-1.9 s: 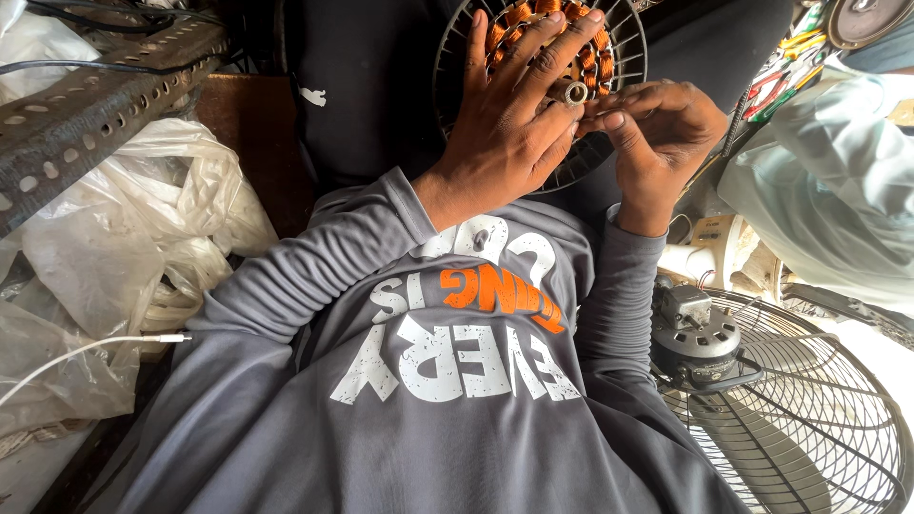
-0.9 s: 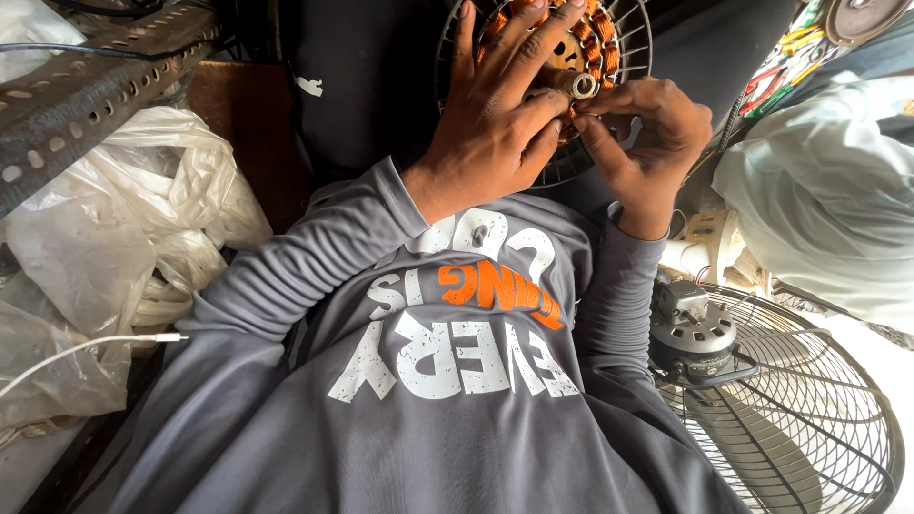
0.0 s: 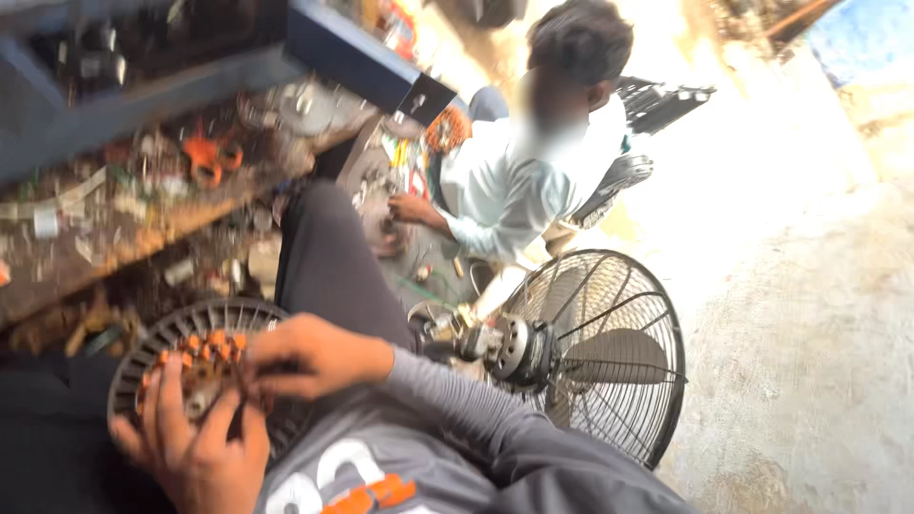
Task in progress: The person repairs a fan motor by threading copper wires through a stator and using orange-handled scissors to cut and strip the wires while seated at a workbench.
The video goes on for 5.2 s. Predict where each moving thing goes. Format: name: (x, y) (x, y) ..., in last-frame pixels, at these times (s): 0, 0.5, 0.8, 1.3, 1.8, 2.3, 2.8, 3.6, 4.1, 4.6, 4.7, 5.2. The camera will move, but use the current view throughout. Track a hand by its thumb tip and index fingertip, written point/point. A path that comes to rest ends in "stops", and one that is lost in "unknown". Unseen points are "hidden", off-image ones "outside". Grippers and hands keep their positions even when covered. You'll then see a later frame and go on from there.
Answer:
copper-wound stator with shaft: (204, 388) (236, 324) (231, 324) (234, 332) (228, 338) (224, 338) (219, 344) (210, 345) (201, 351) (179, 358) (188, 358) (186, 351)
left hand: (257, 388)/(239, 372) (279, 355)/(261, 344) (265, 354)/(248, 349) (263, 361)/(252, 357) (261, 363)/(256, 350) (258, 360)/(255, 359) (259, 357)/(250, 360) (271, 370)/(271, 369) (250, 365)/(247, 366) (212, 378)/(193, 361) (208, 376)/(195, 368) (201, 378)/(197, 369)
right hand: (263, 389)/(255, 379) (285, 334)/(275, 326) (283, 336)/(276, 331) (285, 368)/(275, 359) (269, 365)/(269, 349) (279, 350)/(287, 338) (287, 373)/(287, 360) (253, 366)/(246, 351) (265, 377)/(256, 371) (280, 379)/(242, 391) (286, 374)/(240, 388) (277, 351)/(235, 371)

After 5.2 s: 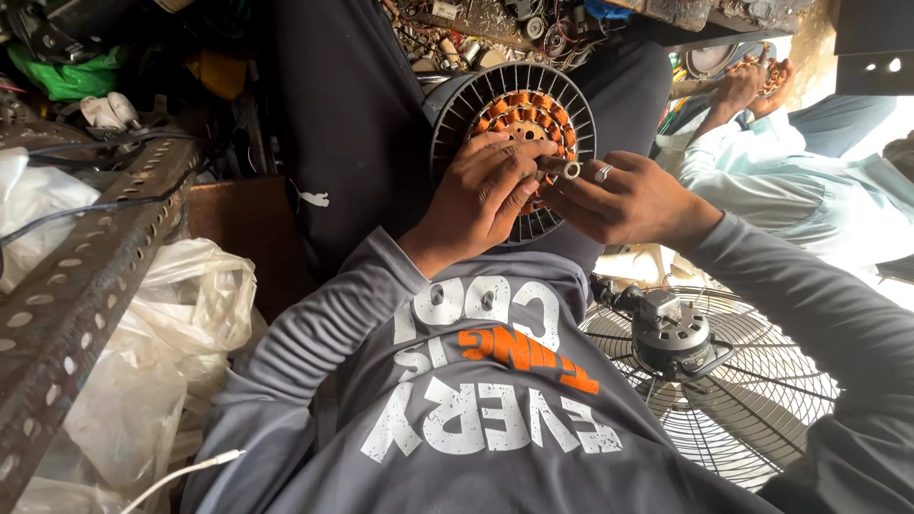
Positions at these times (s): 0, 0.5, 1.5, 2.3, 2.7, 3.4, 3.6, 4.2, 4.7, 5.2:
left hand: (537, 181)/(534, 170) (532, 179)/(533, 170) (546, 194)/(543, 184) (545, 198)/(543, 187) stops
right hand: (575, 199)/(538, 191) (556, 189)/(556, 201) (576, 218)/(559, 205) (577, 205)/(571, 174) (573, 198)/(566, 205) (569, 217)/(573, 194) (562, 207)/(560, 195) (568, 209)/(565, 216) (562, 213)/(563, 213) (560, 226)/(568, 211)

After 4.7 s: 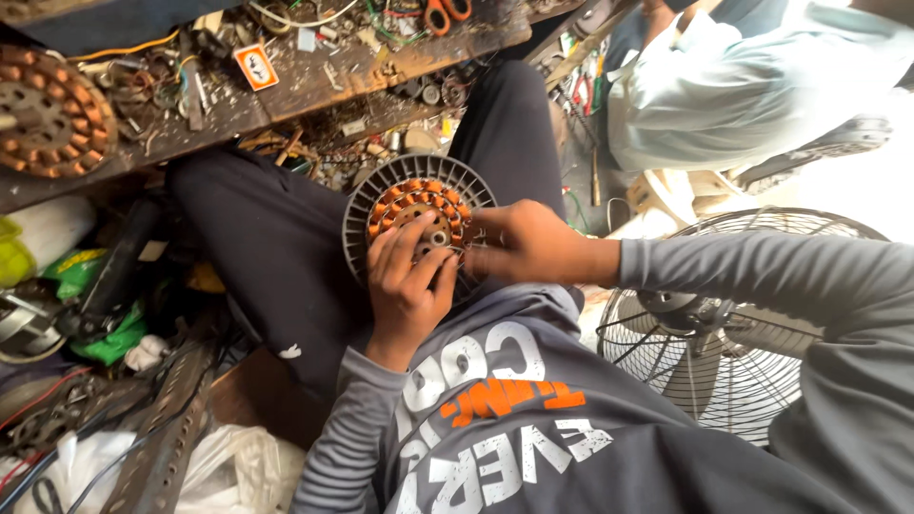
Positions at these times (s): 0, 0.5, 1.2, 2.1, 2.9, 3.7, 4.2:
left hand: (454, 259)/(447, 252) (457, 258)/(449, 251) (456, 261)/(447, 255) (447, 263)/(440, 256) (436, 277)/(415, 252) (436, 279)/(424, 270) (432, 274)/(423, 267)
right hand: (479, 256)/(485, 252) (482, 269)/(483, 252) (490, 274)/(483, 253) (483, 269)/(484, 250) (483, 226)/(488, 236) (360, 18)/(357, 6) (326, 87)/(337, 74)

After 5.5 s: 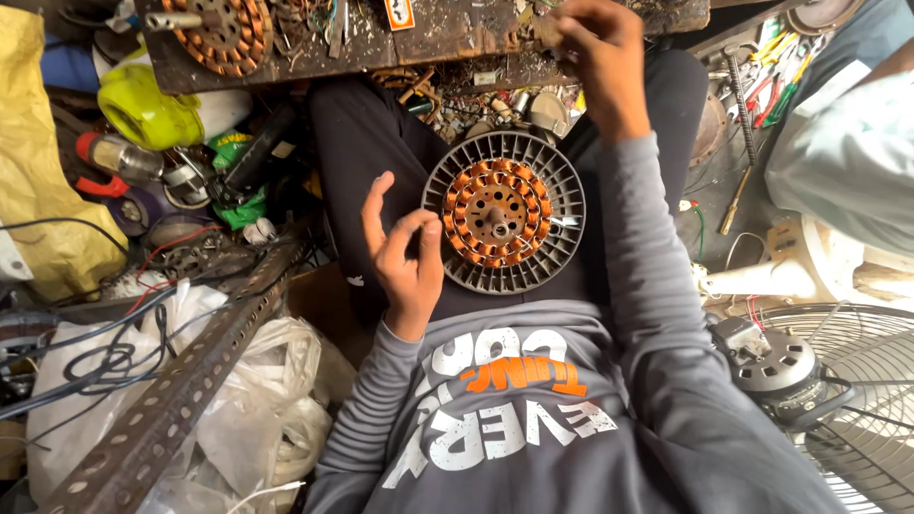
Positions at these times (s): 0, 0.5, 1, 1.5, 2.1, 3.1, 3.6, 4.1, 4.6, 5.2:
copper-wound stator with shaft: (497, 213) (489, 210) (485, 210) (482, 212) (478, 204) (474, 204) (471, 203) (472, 202) (474, 204) (480, 206)
left hand: (448, 226)/(447, 223) (497, 244)/(496, 238) (483, 232)/(479, 225) (483, 234)/(480, 223) (498, 235)/(500, 224) (495, 233)/(496, 223) (494, 233)/(494, 222) (494, 233)/(494, 223) (491, 240)/(487, 232) (483, 245)/(484, 229)
right hand: (561, 22)/(562, 18) (594, 71)/(606, 47) (548, 189)/(554, 183) (496, 263)/(490, 252) (513, 228)/(515, 221) (518, 218)/(519, 209) (512, 221)/(516, 210) (510, 226)/(513, 215) (503, 233)/(506, 224) (496, 241)/(499, 231)

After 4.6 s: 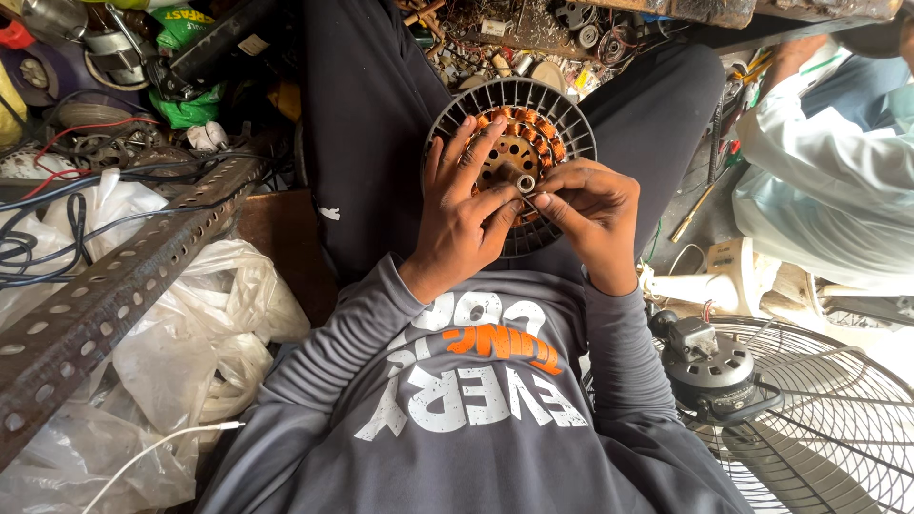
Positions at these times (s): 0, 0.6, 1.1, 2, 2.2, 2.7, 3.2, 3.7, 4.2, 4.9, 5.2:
left hand: (518, 205)/(514, 196) (507, 209)/(512, 192) (520, 203)/(524, 184) (518, 207)/(523, 186) (517, 209)/(518, 191) (523, 210)/(524, 194) (522, 208)/(523, 194) (521, 211)/(519, 198) (532, 214)/(530, 200) (517, 231)/(514, 216) (520, 227)/(513, 218)
right hand: (535, 200)/(542, 190) (525, 206)/(532, 196) (534, 201)/(543, 196) (532, 206)/(540, 194) (537, 202)/(544, 194) (561, 196)/(575, 189) (533, 216)/(538, 192) (537, 219)/(536, 204) (551, 238)/(556, 215) (573, 237)/(575, 224) (605, 214)/(613, 187)

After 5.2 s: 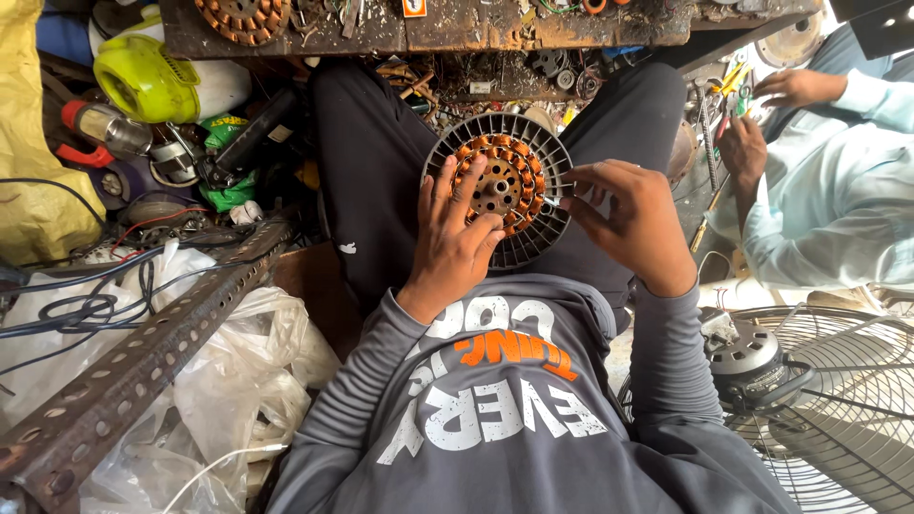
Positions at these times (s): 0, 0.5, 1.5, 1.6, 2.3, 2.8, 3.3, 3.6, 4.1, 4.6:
copper-wound stator with shaft: (494, 186) (496, 187) (490, 183) (490, 183) (498, 212) (491, 200) (492, 194) stops
left hand: (503, 235)/(495, 229) (513, 198)/(511, 175) (452, 164)/(484, 156) (454, 168)/(485, 159) (465, 179)/(510, 169) (450, 161)/(470, 167) (476, 197)/(478, 164) (432, 108)/(418, 76) (459, 116)/(476, 103) (453, 110)/(470, 108)
right hand: (566, 205)/(567, 181) (571, 203)/(566, 177) (606, 183)/(611, 156) (598, 185)/(605, 162) (604, 194)/(604, 192) (616, 184)/(631, 148) (612, 172)/(638, 134) (568, 130)/(584, 83) (514, 115)/(509, 122) (602, 50)/(625, 42)

